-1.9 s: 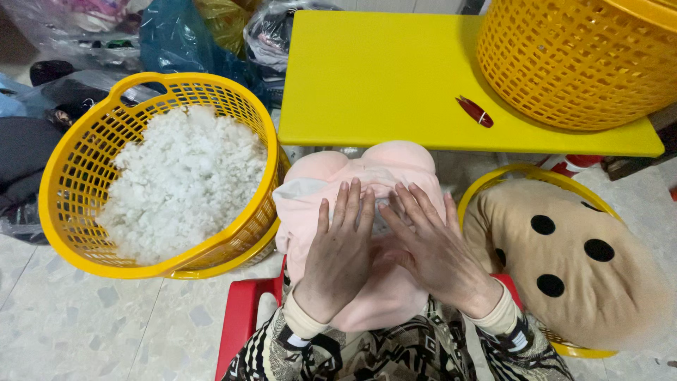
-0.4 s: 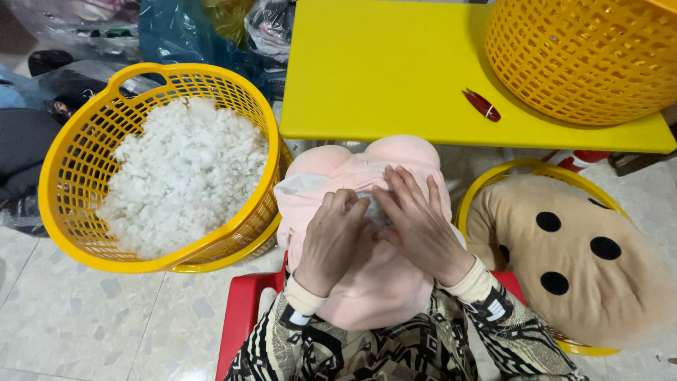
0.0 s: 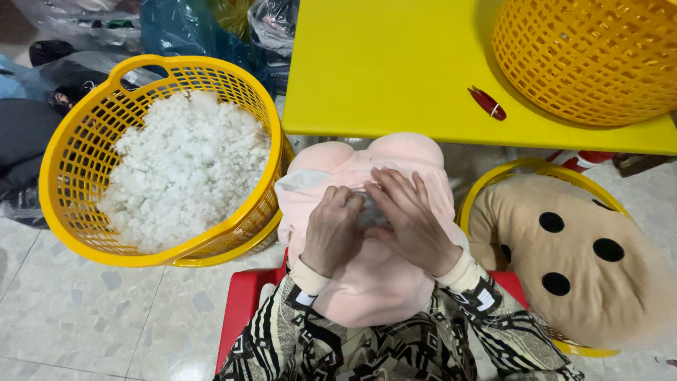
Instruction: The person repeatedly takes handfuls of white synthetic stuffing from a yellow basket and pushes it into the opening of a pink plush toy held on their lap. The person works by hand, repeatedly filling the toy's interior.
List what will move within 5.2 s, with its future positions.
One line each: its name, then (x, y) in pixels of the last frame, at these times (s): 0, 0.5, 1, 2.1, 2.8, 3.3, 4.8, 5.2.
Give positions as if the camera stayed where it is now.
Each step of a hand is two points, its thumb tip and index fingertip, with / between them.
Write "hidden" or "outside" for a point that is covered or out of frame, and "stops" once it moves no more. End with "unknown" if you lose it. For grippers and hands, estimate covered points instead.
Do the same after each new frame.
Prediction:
pink plush toy: (368, 228) (367, 228) (373, 228) (377, 244) (377, 244) (377, 244) (367, 239) (365, 237)
handful of white stuffing: hidden (363, 200) (364, 195) (220, 181) (175, 148) hidden hidden hidden
left hand: (364, 224)/(364, 201) (351, 205)/(354, 188) (361, 200)/(359, 175) (185, 165)/(205, 156) (190, 209)/(134, 190) (258, 205)/(248, 180) (397, 287)/(376, 191) (382, 245)/(388, 204)
right hand: (371, 235)/(370, 185) (357, 230)/(364, 174) (360, 203)/(374, 169) (251, 191)/(253, 188) (186, 146)/(170, 134) (316, 169)/(299, 147) (403, 239)/(413, 202) (407, 247)/(411, 194)

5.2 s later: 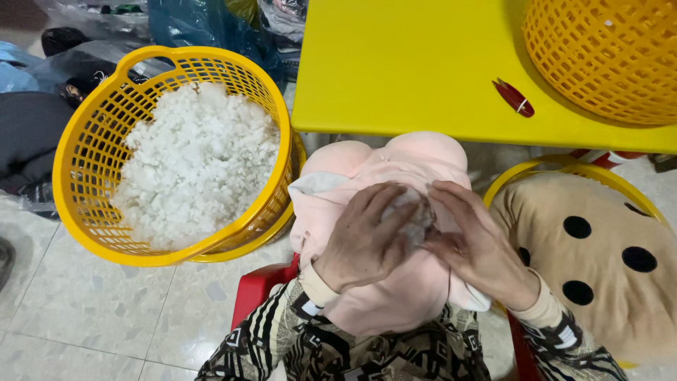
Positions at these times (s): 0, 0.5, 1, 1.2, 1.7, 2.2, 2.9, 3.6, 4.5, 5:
handful of white stuffing: (407, 215) (401, 225) (328, 164) (312, 168) (233, 190) (171, 222) (222, 191) (255, 165) (284, 91) (171, 207)
left hand: (402, 241)/(410, 200) (387, 234)/(395, 214) (328, 169)/(329, 146) (315, 174)/(315, 149) (225, 197)/(233, 193) (173, 210)/(179, 206) (196, 181)/(214, 166) (226, 197)/(179, 175) (187, 207)/(183, 195) (173, 202)/(167, 191)
right hand: (428, 244)/(435, 190) (384, 243)/(400, 179) (408, 254)/(394, 183) (361, 228)/(356, 133) (257, 178)/(226, 166) (254, 193)/(213, 153) (235, 192)/(222, 185) (252, 161)/(247, 155) (261, 94)/(258, 89) (252, 194)/(225, 153)

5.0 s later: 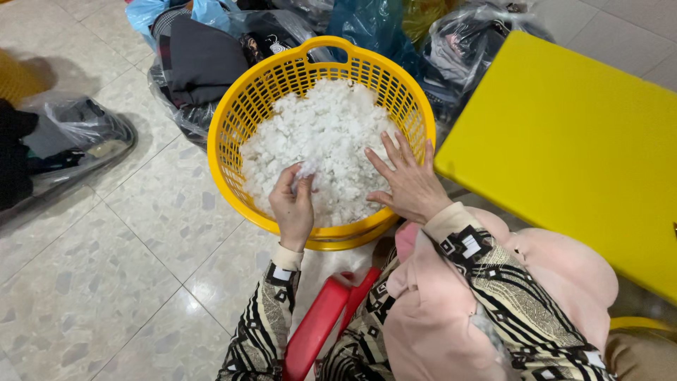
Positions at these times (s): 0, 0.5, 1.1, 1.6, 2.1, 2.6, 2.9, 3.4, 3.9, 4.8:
pink plush toy: (487, 312) (487, 312) (487, 312) (494, 308) (490, 302) (486, 299) (479, 296) (472, 296) (473, 295) (484, 309)
handful of white stuffing: hidden hidden hidden (548, 329) (546, 329) (535, 307) (520, 306) (496, 277) (490, 291) (414, 182)
left hand: (308, 174)/(307, 162) (315, 180)/(304, 162) (385, 193)/(375, 159) (510, 333)/(536, 320) (514, 329)/(544, 317) (529, 337)/(547, 299) (510, 306)/(527, 281) (479, 253)/(489, 247) (495, 293)/(513, 284) (414, 189)/(404, 147)
right hand: (371, 199)/(368, 151) (372, 192)/(377, 138) (427, 206)/(441, 147) (551, 341)/(567, 305) (499, 340)/(563, 288) (493, 319)/(547, 260) (480, 313)/(553, 257) (485, 318)/(497, 270) (473, 299)/(480, 276) (432, 216)/(434, 167)

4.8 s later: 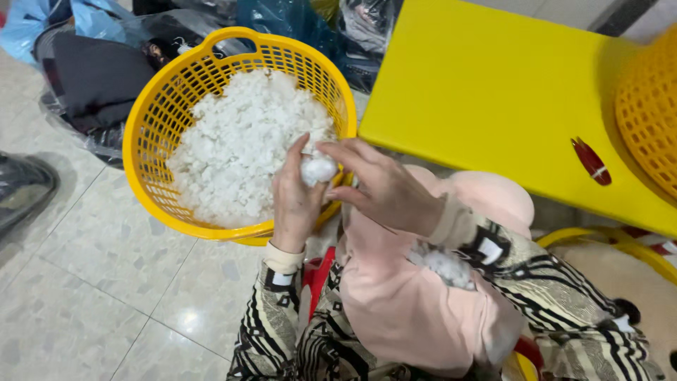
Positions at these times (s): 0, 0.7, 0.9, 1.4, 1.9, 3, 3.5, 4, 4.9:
handful of white stuffing: (318, 167) (233, 205) (231, 206) (270, 196) (159, 179) (347, 112) (258, 177) hidden hidden
left hand: (328, 174)/(304, 136) (225, 193)/(231, 189) (217, 194)/(225, 189) (238, 183)/(261, 165) (119, 186)/(128, 148) (267, 176)/(267, 170) (260, 175)/(257, 167) (290, 190)/(257, 159) (413, 299)/(412, 218)
right hand: (337, 196)/(326, 149) (290, 155)/(269, 142) (295, 198)/(276, 148) (275, 203)/(274, 190) (314, 166)/(300, 156) (345, 112)/(332, 94) (300, 188)/(286, 132) (299, 171)/(292, 111) (427, 284)/(436, 232)

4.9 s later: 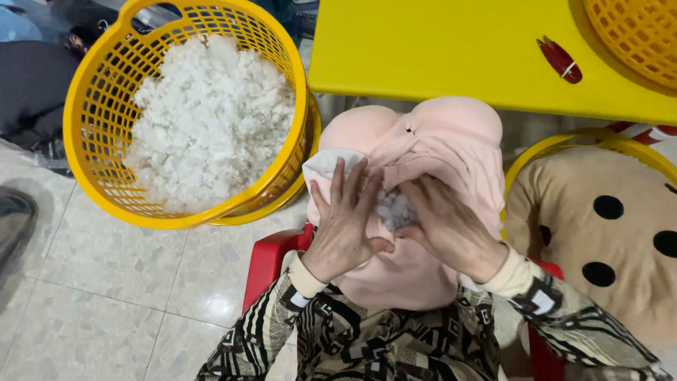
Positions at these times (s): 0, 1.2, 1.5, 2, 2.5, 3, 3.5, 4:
pink plush toy: (407, 203) (411, 207) (404, 208) (408, 208) (409, 208) (410, 207) (406, 217) (406, 217)
handful of white stuffing: hidden (436, 224) (433, 219) (407, 202) (419, 205) (365, 170) (255, 135) (202, 149)
left hand: (391, 251)/(377, 169) (410, 279)/(393, 175) (438, 230)/(453, 198) (418, 225)/(415, 172) (417, 224)/(425, 183) (342, 149)/(343, 142) (207, 117)/(236, 98) (207, 161)/(159, 137)
right hand: (401, 235)/(403, 180) (474, 234)/(474, 227) (433, 244)/(443, 198) (421, 219)/(416, 187) (413, 215)/(423, 182) (408, 217)/(395, 184) (351, 215)/(354, 130) (235, 158)/(215, 137)

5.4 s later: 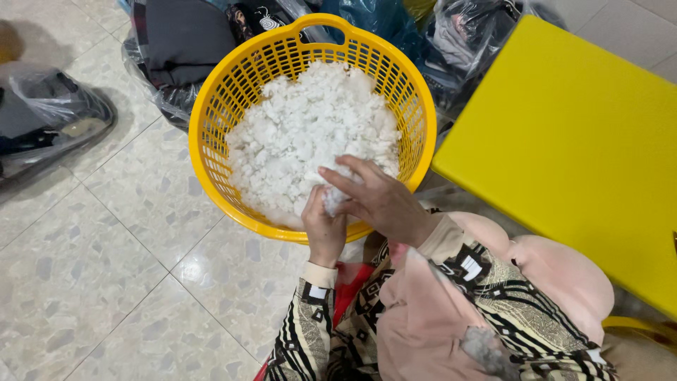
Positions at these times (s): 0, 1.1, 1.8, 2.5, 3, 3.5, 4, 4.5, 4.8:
handful of white stuffing: (337, 194) (337, 195) (313, 188) (387, 169) (375, 182) (381, 179) (381, 173) (369, 188) (368, 178)
left hand: (344, 201)/(339, 186) (315, 185)/(323, 173) (283, 178)/(306, 149) (344, 185)/(304, 133) (366, 180)/(374, 169) (320, 139)/(316, 109) (355, 179)/(332, 139) (355, 190)/(362, 177) (347, 189)/(348, 179)
right hand: (341, 209)/(327, 172) (348, 203)/(353, 149) (362, 201)/(348, 188) (380, 173)/(381, 157) (375, 188)/(376, 148) (377, 185)/(374, 163) (370, 180)/(373, 156) (367, 175)/(360, 175) (400, 163)/(389, 150)

